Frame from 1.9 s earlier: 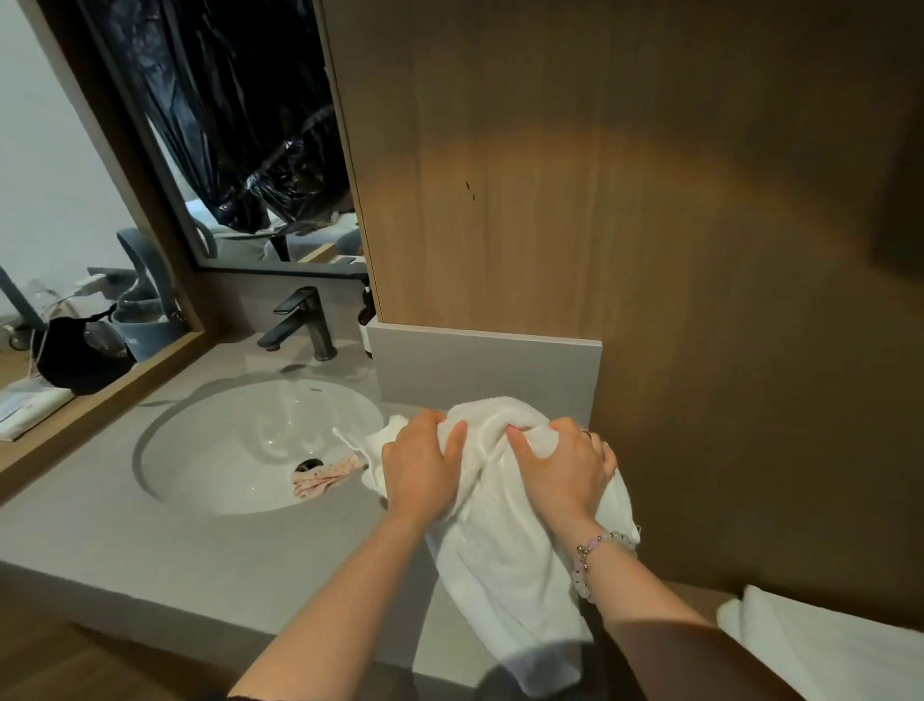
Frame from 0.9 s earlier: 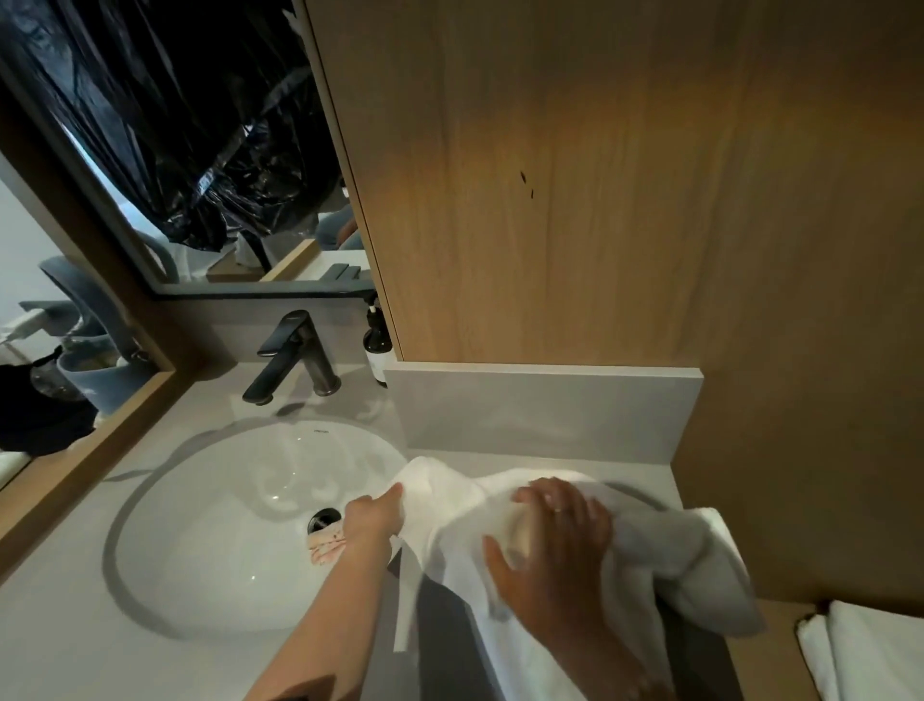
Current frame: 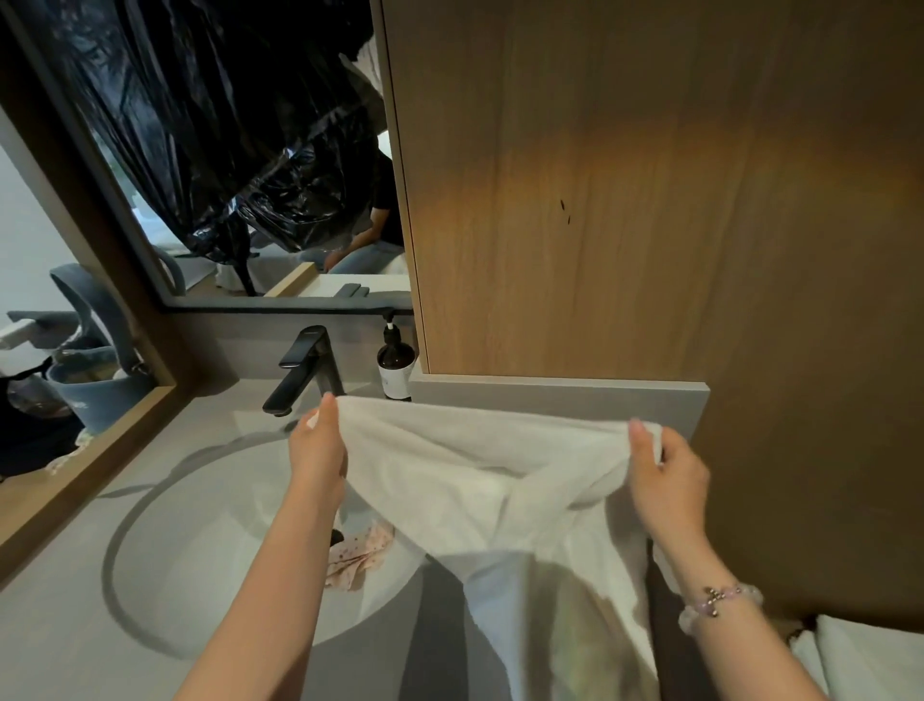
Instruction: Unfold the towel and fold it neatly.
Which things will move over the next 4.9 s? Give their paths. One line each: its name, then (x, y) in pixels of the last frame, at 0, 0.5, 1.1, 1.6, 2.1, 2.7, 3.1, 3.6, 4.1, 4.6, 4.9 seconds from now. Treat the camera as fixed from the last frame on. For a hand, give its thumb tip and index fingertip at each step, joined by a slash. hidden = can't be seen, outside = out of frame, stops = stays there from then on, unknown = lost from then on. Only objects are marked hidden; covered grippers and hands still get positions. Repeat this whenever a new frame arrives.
white hand towel: (513, 528) (510, 462) (496, 510) (471, 494) (480, 466) (487, 481) (493, 484) (482, 501) (494, 511) (485, 528) (493, 530)
left hand: (326, 393)/(345, 414) (279, 237)/(318, 248) (514, 388)/(476, 405) (411, 301)/(424, 342) (455, 376)/(447, 323) (476, 371)/(460, 386) (421, 357)/(414, 372) (389, 368)/(380, 387) (443, 388)/(422, 396) (453, 420)/(452, 445) (493, 415)/(512, 425)
right hand: (635, 422)/(644, 467) (688, 310)/(673, 357) (500, 336)/(525, 386) (522, 399)/(529, 434) (518, 360)/(520, 376) (511, 399)/(556, 418) (576, 414)/(634, 419) (635, 428)/(649, 446) (586, 422)/(580, 435) (516, 433)/(497, 436) (524, 432)/(506, 426)

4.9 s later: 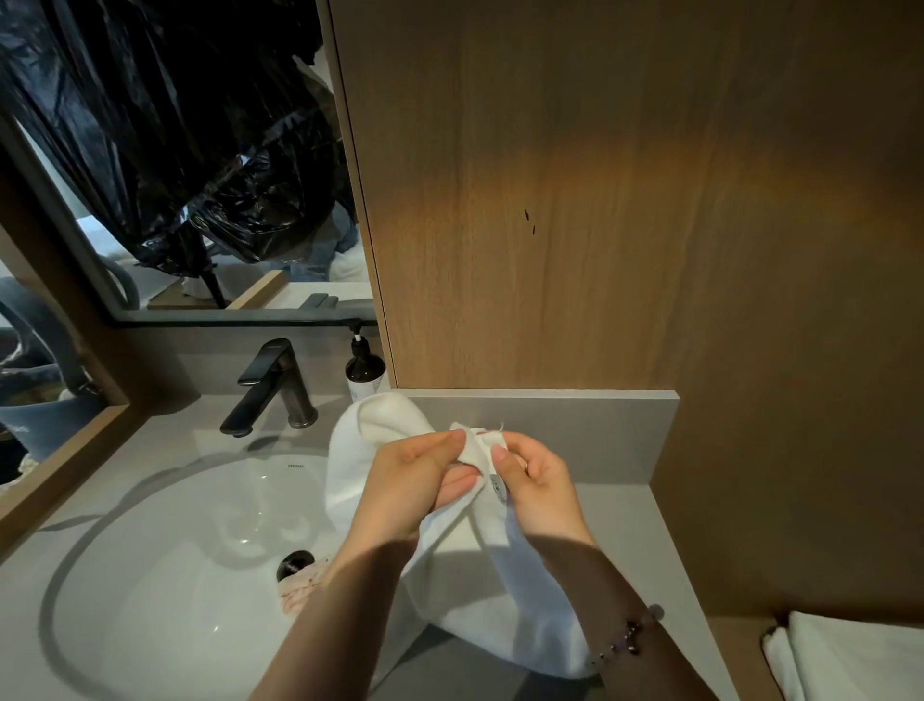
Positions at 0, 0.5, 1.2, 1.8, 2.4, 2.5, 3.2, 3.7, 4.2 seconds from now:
white hand towel: (462, 556) (465, 553) (464, 552) (477, 547) (517, 522) (520, 509) (530, 519) (547, 519) (534, 494)
left hand: (460, 434)/(479, 444) (488, 441)/(477, 431) (506, 435)/(489, 453) (522, 427)/(506, 442) (537, 404)/(515, 425) (536, 384)/(516, 405) (489, 463)/(442, 466) (403, 472)/(359, 470) (380, 418)/(347, 454)
right hand: (493, 449)/(474, 444) (505, 447)/(485, 439) (518, 441)/(500, 437) (536, 420)/(509, 422) (584, 360)/(557, 359) (593, 345)/(560, 350) (683, 333)/(657, 332) (746, 352)/(719, 340) (776, 350)/(751, 334)

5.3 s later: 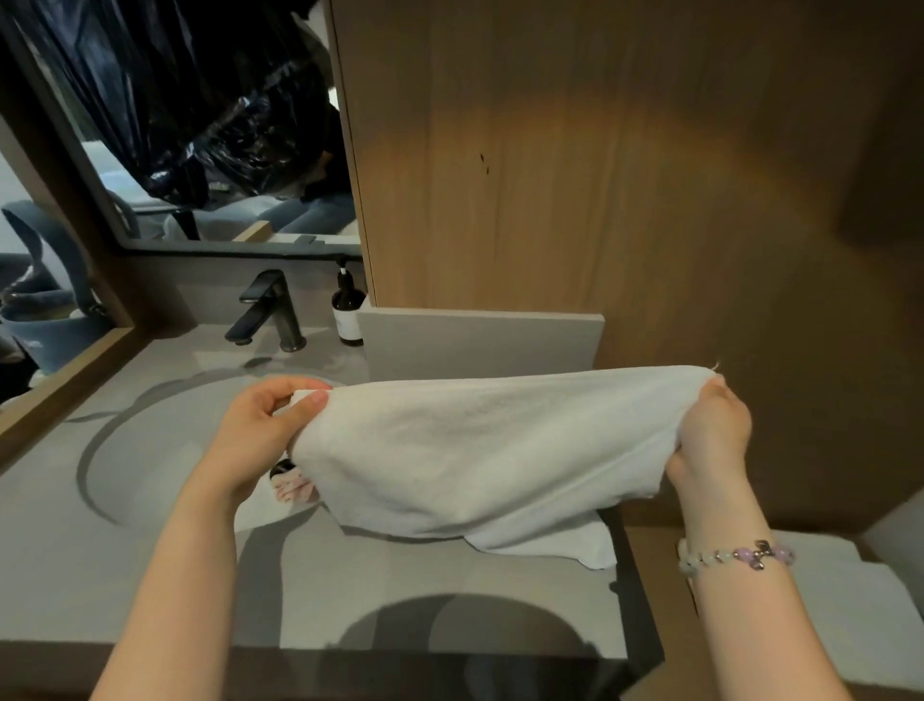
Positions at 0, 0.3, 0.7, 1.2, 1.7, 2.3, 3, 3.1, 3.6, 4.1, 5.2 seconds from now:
white hand towel: (491, 463) (476, 516) (469, 497) (490, 474) (490, 470) (500, 459) (470, 475) (473, 475) (483, 474) (475, 493) (464, 508)
left hand: (324, 389)/(335, 392) (308, 434)/(307, 418) (328, 405)/(320, 382) (384, 392)/(361, 381) (386, 389)/(355, 391) (388, 448)/(377, 445) (368, 435)/(363, 420) (366, 447)/(357, 444) (356, 523)/(373, 532) (334, 580)/(343, 599) (582, 581)/(555, 488)
right hand: (709, 377)/(681, 371) (698, 421)/(671, 421) (651, 386)/(644, 395) (612, 399)/(609, 416) (608, 397)/(609, 399) (420, 404)/(414, 410) (420, 401)/(416, 400) (419, 408)/(416, 402) (407, 441)/(407, 437) (410, 456)/(405, 432) (613, 521)/(606, 497)

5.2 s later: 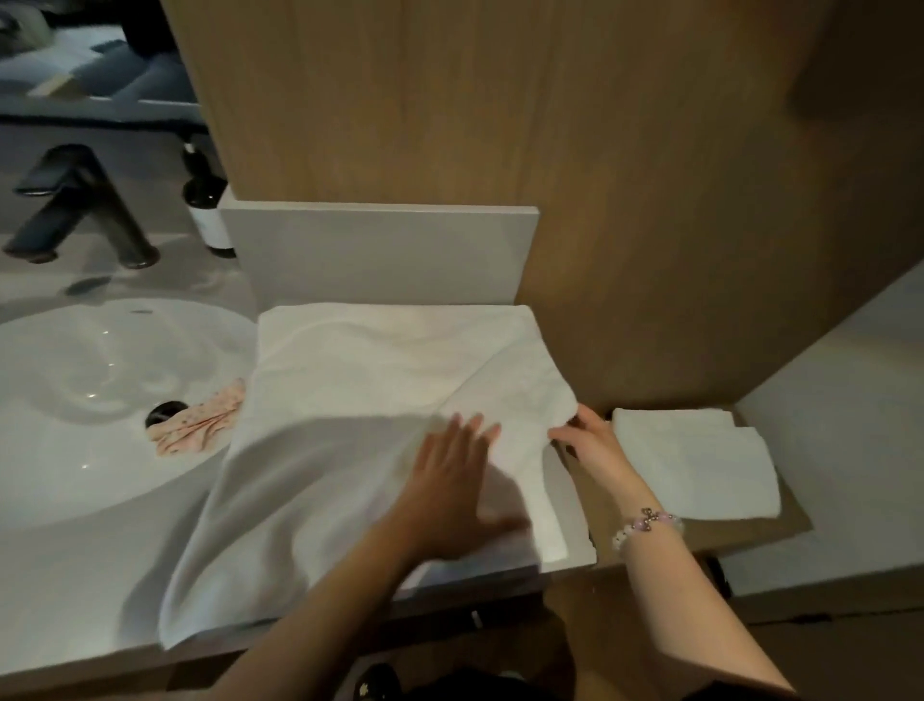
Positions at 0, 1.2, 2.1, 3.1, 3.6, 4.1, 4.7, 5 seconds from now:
white hand towel: (390, 441) (396, 432) (387, 429) (387, 435) (393, 458) (397, 466) (394, 453) (406, 420)
left hand: (524, 504)/(491, 410) (447, 393)/(435, 366) (438, 396)/(425, 364) (447, 394)/(429, 370) (560, 555)/(544, 539) (587, 554)/(586, 565) (558, 449)/(579, 442) (540, 457)/(560, 445)
right hand: (548, 433)/(541, 409) (531, 427)/(536, 441) (540, 476)/(541, 483) (581, 513)/(595, 523) (564, 574)/(570, 577) (561, 549)/(556, 563) (578, 538)/(575, 568) (573, 542)/(583, 560)

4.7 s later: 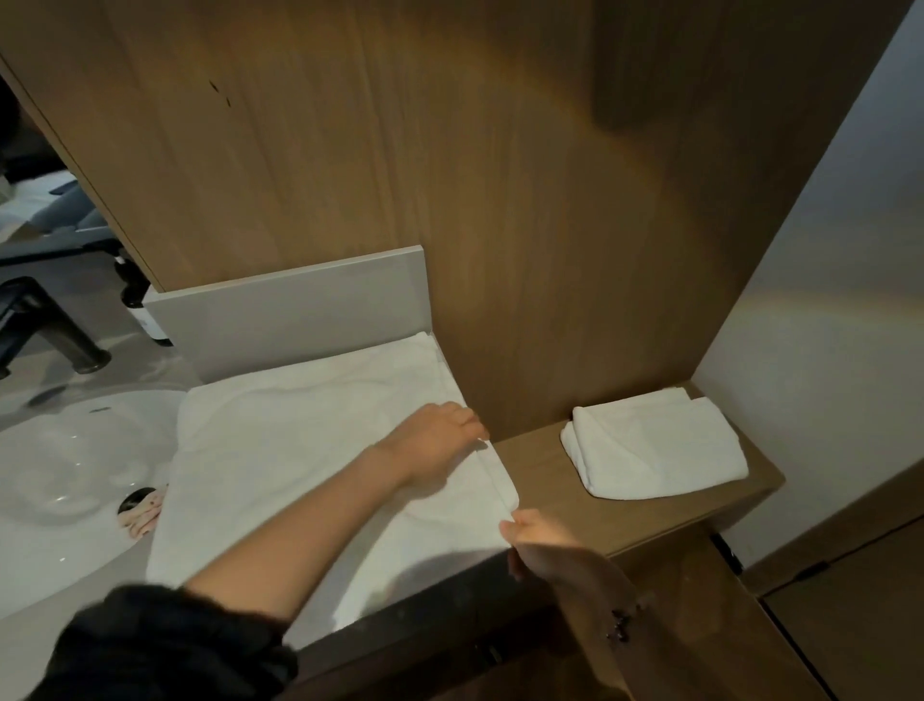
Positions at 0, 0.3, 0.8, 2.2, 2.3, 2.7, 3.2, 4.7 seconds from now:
white hand towel: (318, 477) (333, 449) (356, 447) (355, 326) (330, 334) (288, 303) (282, 333) (334, 481)
left hand: (467, 444)/(489, 435) (463, 457)/(484, 443) (455, 422)/(455, 420) (190, 212)/(156, 242) (177, 221)/(128, 250) (34, 175)/(19, 185) (4, 199)/outside (211, 649)/(210, 635)
right hand: (497, 518)/(497, 545) (501, 525)/(515, 541) (517, 488)/(515, 481) (481, 147)/(459, 126) (474, 167)/(443, 142) (423, 94)/(423, 88) (412, 111)/(415, 145) (488, 493)/(518, 522)

